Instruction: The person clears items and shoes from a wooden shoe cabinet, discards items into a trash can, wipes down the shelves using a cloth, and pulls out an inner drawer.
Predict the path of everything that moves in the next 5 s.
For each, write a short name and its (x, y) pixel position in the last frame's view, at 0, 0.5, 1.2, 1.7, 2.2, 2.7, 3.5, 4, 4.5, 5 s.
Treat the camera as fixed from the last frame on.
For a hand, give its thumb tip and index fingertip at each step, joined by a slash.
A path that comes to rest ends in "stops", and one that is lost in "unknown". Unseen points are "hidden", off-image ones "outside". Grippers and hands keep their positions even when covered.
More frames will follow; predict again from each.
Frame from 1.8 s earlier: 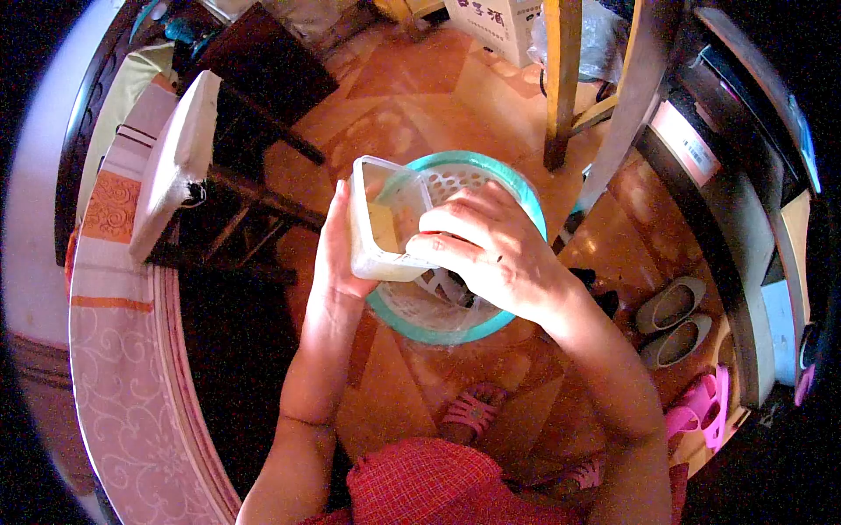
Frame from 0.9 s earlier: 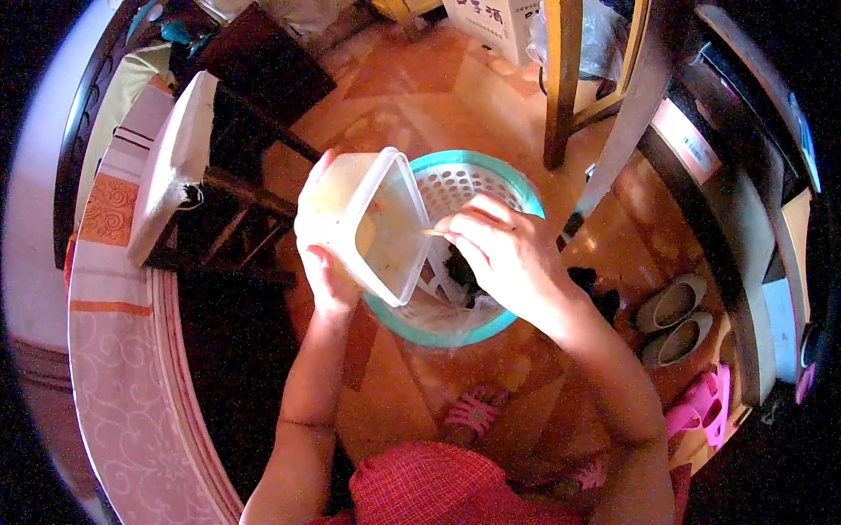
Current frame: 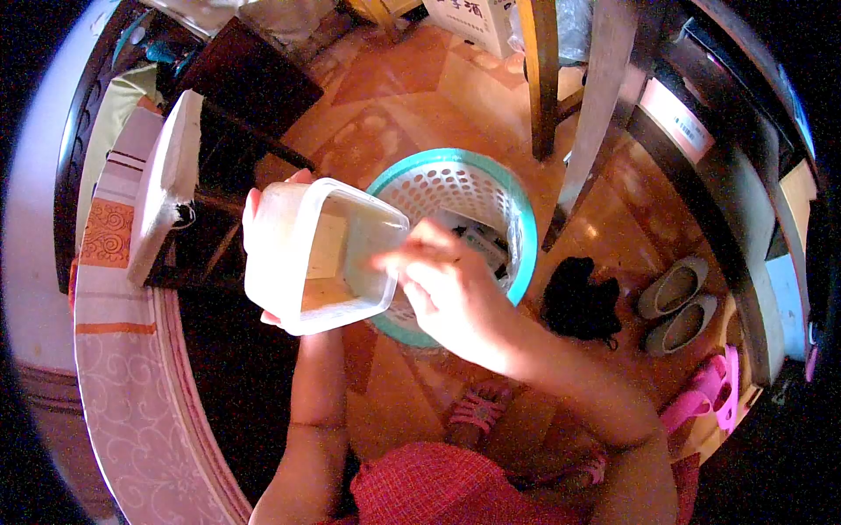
clear plastic food container: (327, 255) (322, 264) (323, 268) (325, 265) (322, 266) (327, 271) (381, 251) (368, 249) (357, 290) (366, 254)
small wooden stick: (368, 264) (377, 238) (384, 225) (374, 242) (378, 242) (358, 277) (419, 225) (436, 226) (419, 207) hidden
left hand: (256, 340)/(249, 192) (243, 351)/(229, 207) (269, 369)/(228, 198) (288, 374)/(231, 212) (290, 362)/(237, 220) (237, 337)/(249, 206) (395, 290)/(437, 242) (387, 278)/(404, 207) (297, 240)/(370, 230) (309, 219)/(358, 205)
right hand: (404, 274)/(383, 263) (418, 262)/(388, 246) (425, 246)/(398, 229) (416, 265)/(396, 248) (414, 267)/(397, 248) (396, 287)/(374, 279) (440, 234)/(430, 238) (456, 236)/(448, 235) (446, 218)/(447, 208) (404, 279)/(364, 255)

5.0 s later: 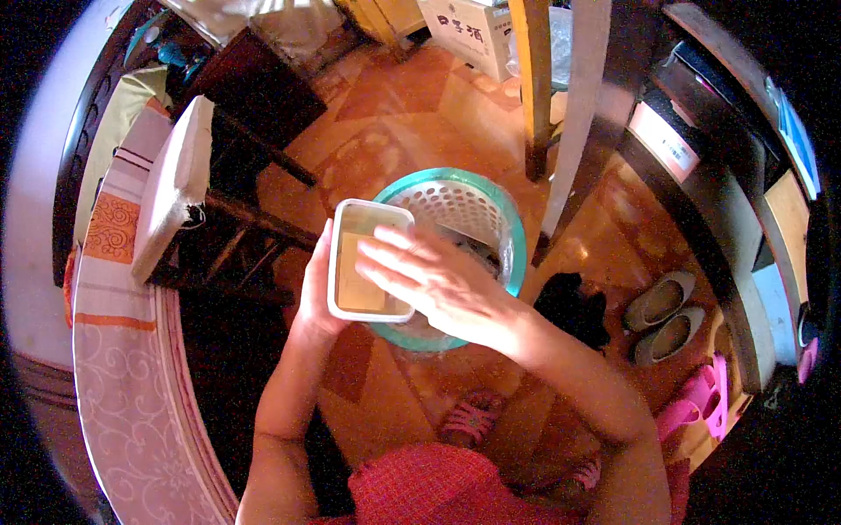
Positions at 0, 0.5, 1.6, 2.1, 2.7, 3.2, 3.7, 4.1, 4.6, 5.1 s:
clear plastic food container: (371, 261) (382, 279) (373, 216) (351, 219) (383, 286) (373, 286) (398, 284) (502, 297) (723, 249) (716, 242)
dark gray and blue cloth: (573, 310) (573, 310) (573, 310) (573, 310) (559, 311) (575, 308) (621, 296) (684, 282) hidden hidden
left hand: (319, 227)/(366, 216) (338, 237)/(380, 228) (383, 229)/(331, 172) (341, 197)/(307, 160) (323, 306)/(350, 262) (318, 297)/(346, 259) (322, 296)/(367, 247) (453, 345)/(448, 269) (680, 307)/(655, 203) (689, 319)/(656, 179)
right hand: (407, 284)/(371, 260) (415, 219)/(409, 194) (431, 262)/(405, 215) (512, 318)/(496, 306) (567, 320)/(561, 293) (605, 298)/(597, 290) (634, 286)/(620, 271) (713, 227)/(691, 227) unknown

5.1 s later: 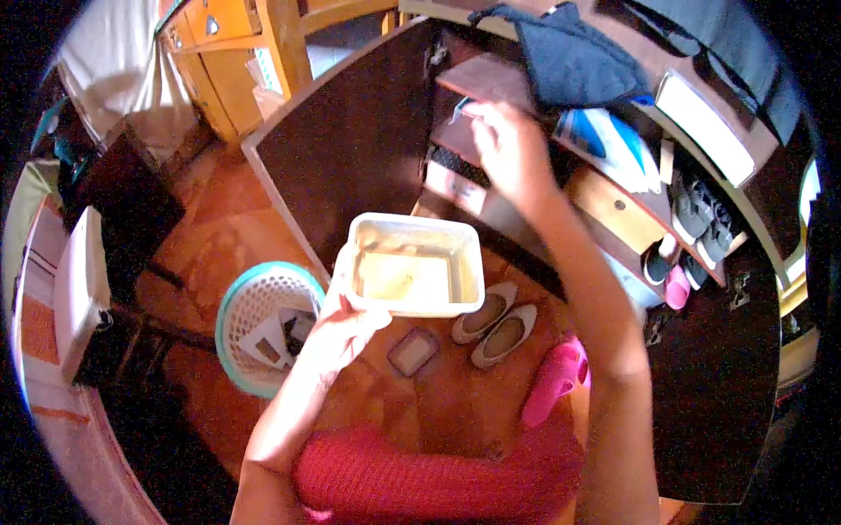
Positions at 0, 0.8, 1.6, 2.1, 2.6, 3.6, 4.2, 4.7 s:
clear plastic food container: (413, 266) (326, 322) (195, 346) (221, 355) (228, 361) (257, 349) (324, 292) (430, 277)
clear container lid with purple seal: (413, 352) (407, 362) (301, 310) (235, 328) (244, 343) (280, 373) (335, 329) (411, 321)
left hand: (386, 319)/(367, 243) (301, 364)/(290, 316) (175, 381)/(190, 345) (192, 356)/(209, 326) (200, 360)/(219, 334) (253, 383)/(230, 330) (303, 367)/(211, 304) (407, 320)/(360, 230)
right hand: (481, 123)/(474, 113) (409, 356)/(404, 347) (290, 297)/(303, 285) (251, 291)/(239, 289) (252, 312)/(251, 297) (305, 298)/(266, 318) (341, 316)/(347, 247) (486, 242)/(443, 228)

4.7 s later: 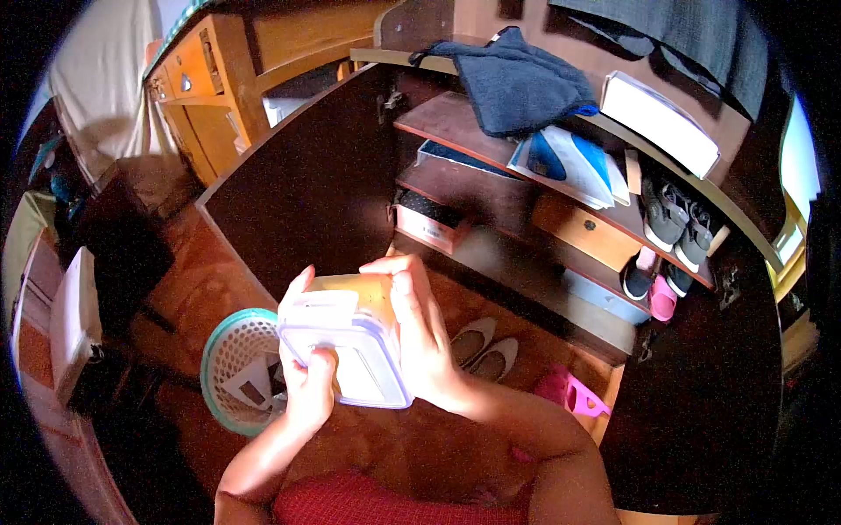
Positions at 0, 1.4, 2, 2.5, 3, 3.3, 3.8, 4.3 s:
tiny dark scrap of debris: hidden hidden (380, 382) (380, 382) (377, 391) (369, 391) (269, 363) hidden
left hand: (326, 353)/(298, 274) (367, 334)/(379, 325) (368, 418)/(373, 411) (362, 426)/(367, 418) (363, 425)/(366, 418) (352, 420)/(357, 413) (345, 417)/(347, 407) (294, 401)/(293, 380)
right hand: (403, 279)/(369, 268) (447, 280)/(439, 275) (410, 359)/(412, 360) (383, 370)/(383, 372) (372, 382)/(373, 388) (373, 393)/(372, 390) (277, 362)/(276, 360) (371, 389)/(369, 388)

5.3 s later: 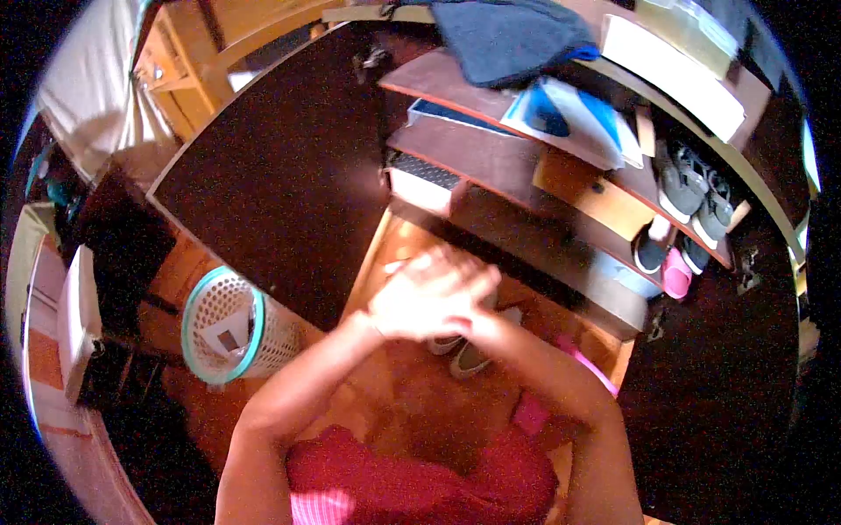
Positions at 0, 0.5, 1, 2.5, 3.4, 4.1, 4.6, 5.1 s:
dark gray and blue cloth: (510, 35) (510, 35) (510, 35) (510, 35) (480, 29) (387, 132) (474, 150) (367, 250)
stack of blue and white booklets: (572, 122) (559, 116) (559, 126) (484, 256) (437, 245) (435, 262) (389, 236) (373, 218)
left hand: (465, 325)/(493, 280) (517, 192)/(520, 199) (479, 110)/(507, 137) (460, 293)/(456, 264) (422, 293)/(419, 277) (423, 302)/(415, 283) (382, 286)/(369, 267) (381, 280)/(368, 249)
right hand: (404, 285)/(397, 271) (579, 152)/(581, 132) (587, 168)/(583, 152) (587, 284)/(585, 257) outside/(528, 4) (381, 188)/(387, 159) (514, 184)/(519, 157) (394, 292)/(396, 260)

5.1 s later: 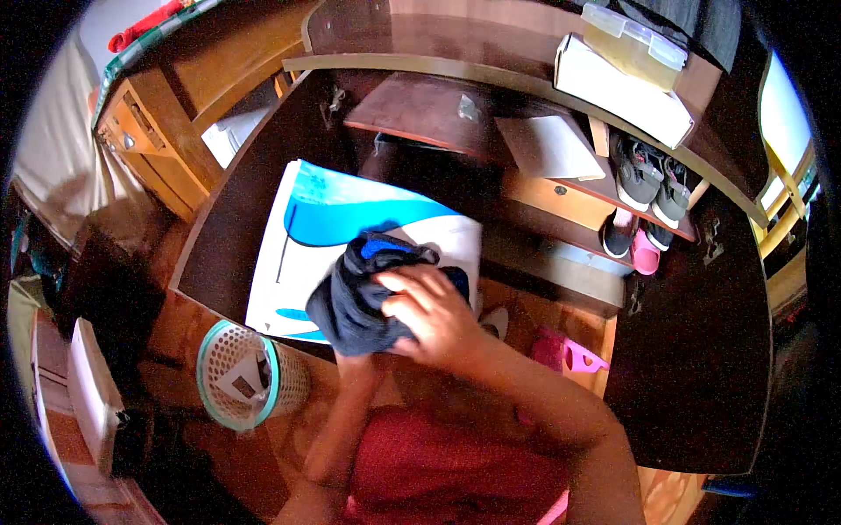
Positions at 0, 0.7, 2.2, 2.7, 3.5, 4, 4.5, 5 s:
dark gray and blue cloth: (368, 294) (525, 285) (537, 289) (519, 303) (449, 251) (475, 263) (514, 240) (535, 238)
stack of blue and white booklets: (361, 256) (400, 169) (408, 52) stops
thin white lined notebook: (549, 147) (549, 147) (531, 166) (504, 203) (382, 213) outside (403, 34) (403, 34)
left hand: (381, 313)/(364, 288) (362, 201)/(356, 177) (510, 174)/(504, 172) (462, 234)/(455, 222) (338, 220)/(339, 190) outside (445, 115)/(441, 109) (466, 110)/(447, 109)
right hand: (399, 328)/(397, 303) (529, 203)/(505, 179) (555, 259)/(544, 254) (514, 259)/(541, 245) (460, 225)/(466, 200) (476, 238)/(476, 213) (520, 216)/(523, 196) (542, 218)/(545, 199)

